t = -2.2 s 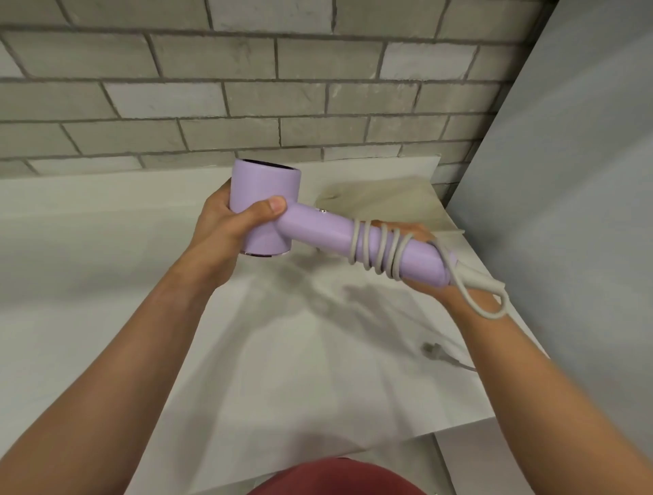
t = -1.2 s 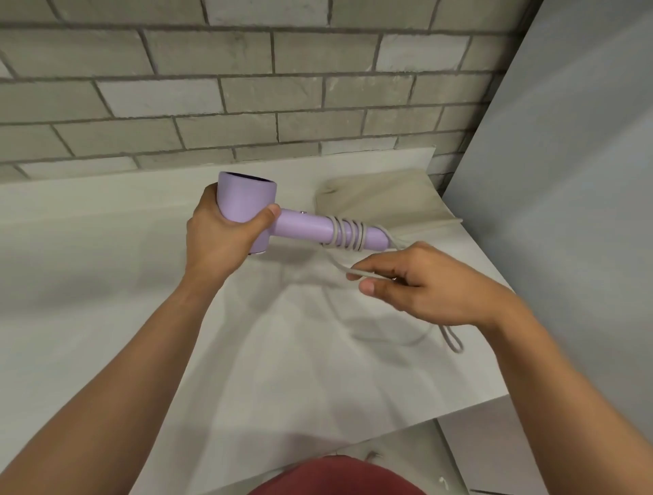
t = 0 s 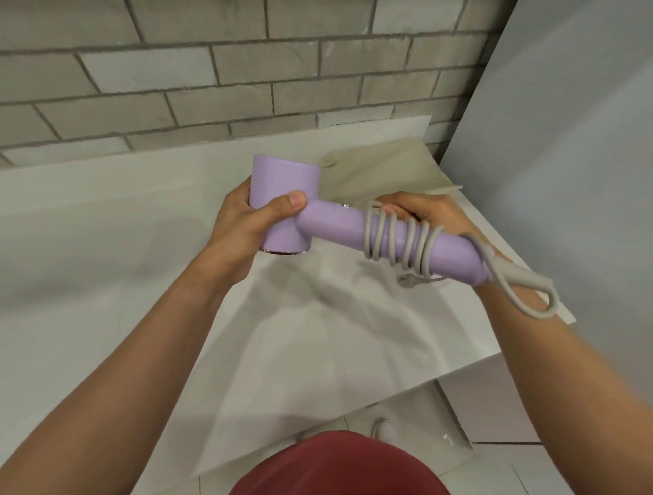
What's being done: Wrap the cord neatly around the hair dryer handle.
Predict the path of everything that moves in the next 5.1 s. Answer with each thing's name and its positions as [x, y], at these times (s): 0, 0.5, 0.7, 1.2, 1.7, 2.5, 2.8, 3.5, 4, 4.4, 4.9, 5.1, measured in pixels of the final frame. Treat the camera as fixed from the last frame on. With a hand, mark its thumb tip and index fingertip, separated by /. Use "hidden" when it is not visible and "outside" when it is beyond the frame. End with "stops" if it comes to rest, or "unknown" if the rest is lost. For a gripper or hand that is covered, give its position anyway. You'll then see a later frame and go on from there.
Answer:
purple hair dryer: [329, 221] [347, 181] [347, 183] [350, 204] [364, 230] [353, 181] [330, 186] [343, 227] [352, 237] [362, 207] [340, 197] [336, 198]
grey power cord with plug: [400, 241] [412, 193] [408, 193] [408, 220] [408, 254] [404, 195] [381, 191] [394, 240] [396, 262] [407, 226] [387, 200] [384, 200]
left hand: [297, 197]/[292, 187] [324, 155]/[301, 151] [329, 160]/[298, 159] [343, 186]/[302, 163] [351, 202]/[337, 175] [334, 156]/[302, 150] [313, 166]/[276, 166] [330, 207]/[295, 191] [335, 214]/[318, 188] [343, 183]/[325, 171] [323, 177]/[292, 178] [322, 178]/[283, 177]
right hand: [384, 208]/[373, 211] [384, 236]/[379, 245] [393, 240]/[392, 254] [431, 232]/[438, 244] [427, 184]/[411, 177] [380, 222]/[369, 226] [369, 239]/[356, 234] [390, 208]/[369, 208] [386, 209]/[365, 198] [393, 241]/[389, 221] [363, 250]/[357, 210] [359, 247]/[357, 222]

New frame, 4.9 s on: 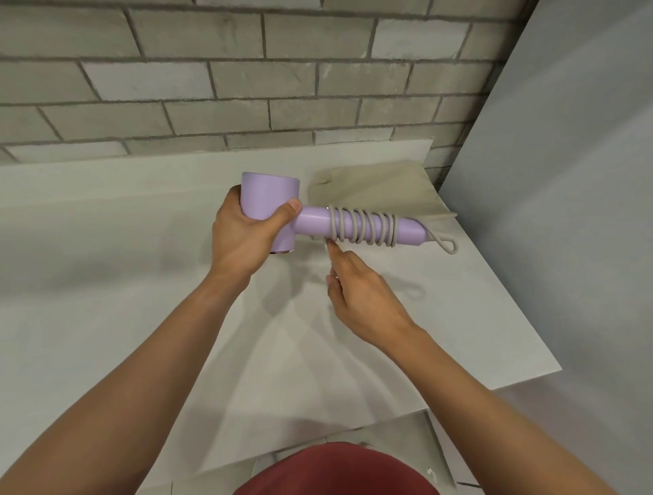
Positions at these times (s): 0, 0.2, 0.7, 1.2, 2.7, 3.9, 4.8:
purple hair dryer: [311, 220] [307, 221] [317, 223] [324, 237] [312, 252] [259, 280] [265, 277]
grey power cord with plug: [361, 227] [355, 227] [359, 236] [359, 249] [323, 308] [273, 326] [277, 320]
left hand: [293, 199]/[266, 197] [292, 200]/[257, 195] [306, 208]/[269, 187] [325, 219]/[289, 204] [301, 261]/[309, 252] [257, 299]/[260, 292] [255, 308]/[257, 287]
right hand: [332, 276]/[331, 234] [325, 273]/[326, 247] [313, 266]/[310, 252] [331, 238]/[353, 211] [312, 268]/[306, 262] [268, 284]/[272, 300] [272, 276]/[275, 280]

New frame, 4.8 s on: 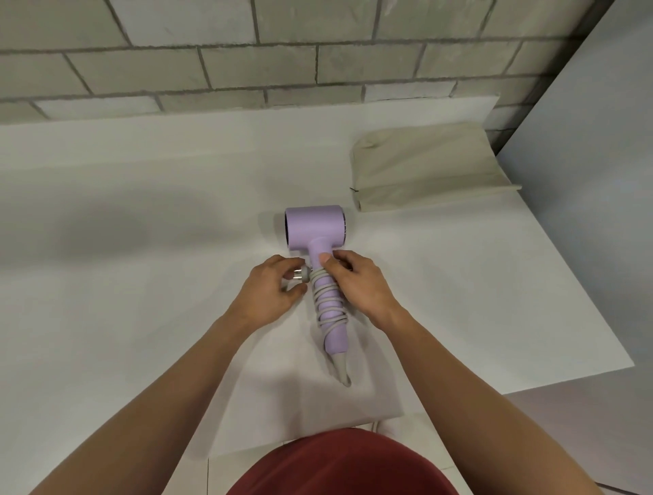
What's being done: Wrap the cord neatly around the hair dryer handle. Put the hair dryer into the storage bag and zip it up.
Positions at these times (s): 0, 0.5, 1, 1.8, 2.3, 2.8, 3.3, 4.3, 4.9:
purple hair dryer: [321, 257] [344, 279] stops
grey power cord with plug: [329, 300] [340, 308] stops
beige zippered storage bag: [426, 167] [426, 167] [422, 171] [462, 224] [470, 248] [470, 257] [467, 255] [450, 238] [455, 248]
left hand: [302, 285]/[303, 263] [386, 197]/[389, 185] [377, 202]/[366, 192] [380, 251]/[386, 239] [393, 267]/[404, 257] [390, 269]/[398, 258] [384, 270]/[389, 259] [372, 238]/[381, 243] [381, 237]/[383, 235]
right hand: [324, 253]/[323, 257] [470, 199]/[462, 199] [499, 194]/[487, 170] [584, 274]/[579, 263] [482, 270]/[484, 267] [391, 267]/[396, 281] [436, 277]/[431, 284] [561, 300]/[555, 305] [559, 291]/[564, 282]

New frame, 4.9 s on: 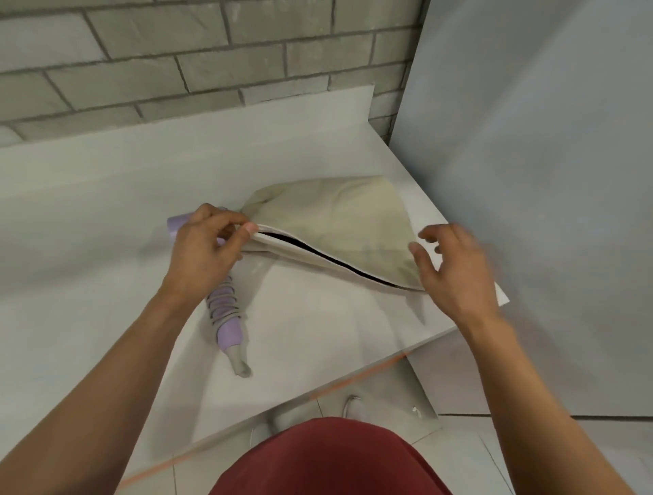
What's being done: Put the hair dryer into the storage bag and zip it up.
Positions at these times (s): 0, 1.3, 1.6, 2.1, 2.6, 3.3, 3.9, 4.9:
purple hair dryer: [217, 288] [217, 288] [217, 288] [217, 288] [217, 288] [217, 288] [206, 262] [293, 255]
grey power cord with plug: [222, 303] [222, 303] [222, 303] [222, 303] [222, 303] [222, 303] [216, 294] [316, 286]
beige zippered storage bag: [335, 227] [321, 238] [320, 233] [329, 228] [320, 224] [308, 216] [311, 212] [303, 216]
left hand: [250, 227]/[253, 224] [266, 246]/[280, 226] [264, 240]/[265, 209] [253, 198]/[253, 195] [252, 215]/[271, 197] [257, 229]/[255, 173] [247, 211]/[262, 158] [238, 238]/[250, 182]
right hand: [416, 246]/[422, 237] [387, 224]/[364, 202] [382, 235]/[365, 200] [408, 198]/[378, 179] [367, 226]/[371, 182] [340, 219]/[336, 198] [180, 286]/[220, 273] [291, 267]/[298, 283]

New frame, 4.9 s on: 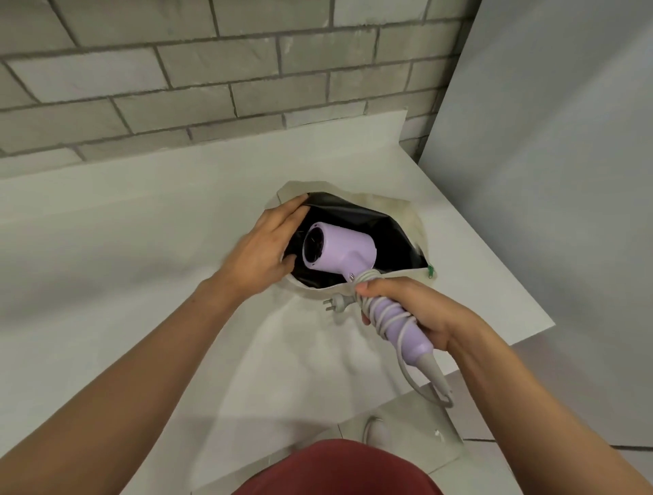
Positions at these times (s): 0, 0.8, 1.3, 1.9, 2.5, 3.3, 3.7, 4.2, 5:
purple hair dryer: [361, 278] [366, 267] [356, 258] [354, 252] [363, 223] [352, 227] [352, 227] hidden hidden
grey power cord with plug: [383, 308] [363, 266] [349, 265] [353, 253] [360, 225] [349, 228] [349, 228] hidden hidden
beige zippered storage bag: [355, 237] [363, 252] [360, 256] [359, 254] [353, 245] [347, 245] [353, 245] [370, 235] [363, 254]
left hand: [290, 257]/[305, 204] [294, 309]/[304, 255] [296, 309]/[298, 254] [291, 303]/[293, 247] [297, 291]/[297, 233] [280, 284]/[290, 226] [282, 262]/[253, 207] [278, 270]/[268, 259] [268, 304]/[254, 283]
right hand: [355, 289]/[357, 304] [368, 245]/[363, 254] [357, 238]/[357, 260] [344, 283]/[337, 255] [329, 248]/[324, 226] [419, 270]/[417, 250] [436, 255]/[432, 242] [485, 256]/[482, 247] [471, 282]/[460, 269]

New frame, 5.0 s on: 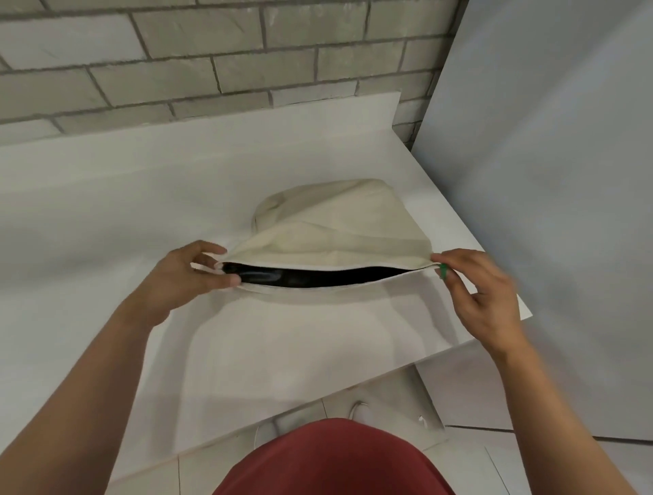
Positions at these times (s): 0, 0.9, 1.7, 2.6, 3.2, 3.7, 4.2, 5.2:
beige zippered storage bag: [337, 237] [336, 227] [336, 229] [334, 241] [331, 241] [336, 240] [340, 242] [323, 159]
left hand: [240, 284]/[228, 263] [402, 267]/[402, 273] [353, 270]/[354, 277] [269, 264]/[269, 270] [204, 252]/[204, 257] [216, 242]/[212, 245] [272, 249]/[281, 250] [282, 177]/[274, 162]
right hand: [444, 268]/[434, 255] [421, 270]/[417, 262] [368, 270]/[368, 261] [323, 261]/[322, 259] [364, 277]/[351, 262] [444, 273]/[440, 264] [406, 237]/[412, 235] [359, 173]/[370, 142]

